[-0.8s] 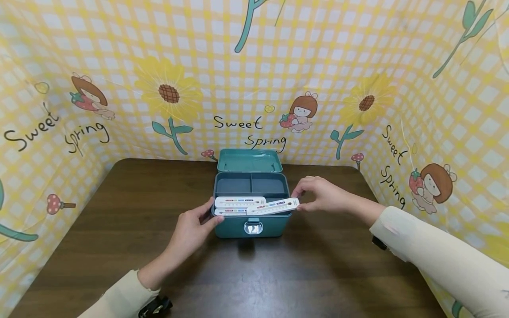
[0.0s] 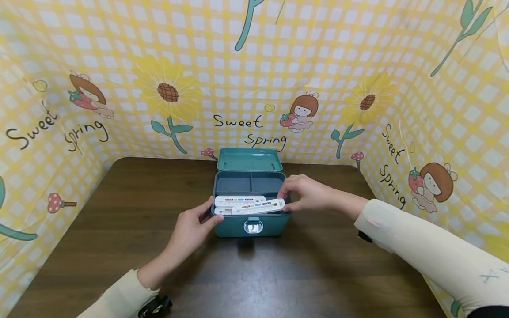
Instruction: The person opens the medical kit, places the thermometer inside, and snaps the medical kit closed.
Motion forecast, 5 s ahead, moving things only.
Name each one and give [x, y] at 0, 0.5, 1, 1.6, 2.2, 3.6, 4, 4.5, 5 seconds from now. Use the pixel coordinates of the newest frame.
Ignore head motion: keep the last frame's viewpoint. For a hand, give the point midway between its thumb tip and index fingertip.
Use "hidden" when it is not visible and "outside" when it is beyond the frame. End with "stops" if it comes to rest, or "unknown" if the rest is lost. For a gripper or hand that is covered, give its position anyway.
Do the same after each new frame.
white cased thermometer: [259, 208] [251, 207] [245, 208] stops
left hand: [212, 205] [212, 206] [212, 206] [211, 206] [211, 206] [210, 203] [209, 196] [206, 183] [206, 174]
right hand: [272, 205] [265, 206] [260, 207] [257, 208] [256, 210] [265, 204] [269, 197] [278, 187] [279, 180]

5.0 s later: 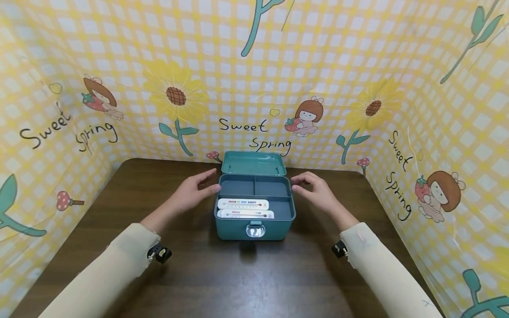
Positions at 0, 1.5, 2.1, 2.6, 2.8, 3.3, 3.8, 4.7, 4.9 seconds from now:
right hand: [283, 183] [277, 175] [276, 176] [277, 175] [277, 174] [277, 175] [279, 174] [279, 178] [280, 179]

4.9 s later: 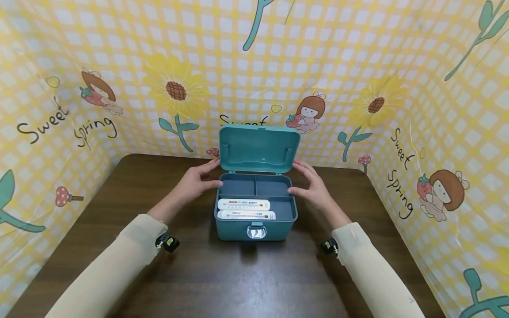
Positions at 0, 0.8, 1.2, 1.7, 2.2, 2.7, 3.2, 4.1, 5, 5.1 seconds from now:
teal medical kit box: [256, 194] [256, 198] [256, 203] [257, 203] [256, 204] [257, 205] [256, 201] [256, 190] stops
left hand: [215, 170] [213, 172] [211, 178] [212, 178] [212, 184] [213, 193] [214, 196] [215, 189] stops
right hand: [281, 176] [287, 177] [286, 181] [284, 183] [285, 188] [285, 196] [284, 199] [281, 193] stops

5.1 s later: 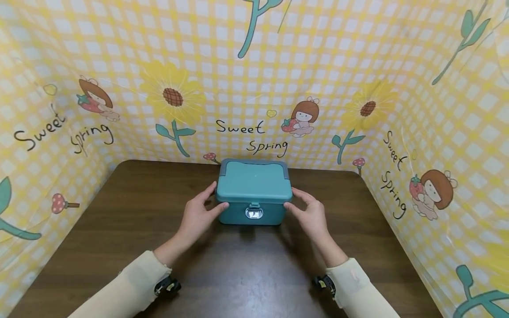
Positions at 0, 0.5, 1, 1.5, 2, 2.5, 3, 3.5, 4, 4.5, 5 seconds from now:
right hand: [278, 195] [280, 197] [280, 196] [274, 197] [256, 207] [247, 209] [246, 210] [247, 204] stops

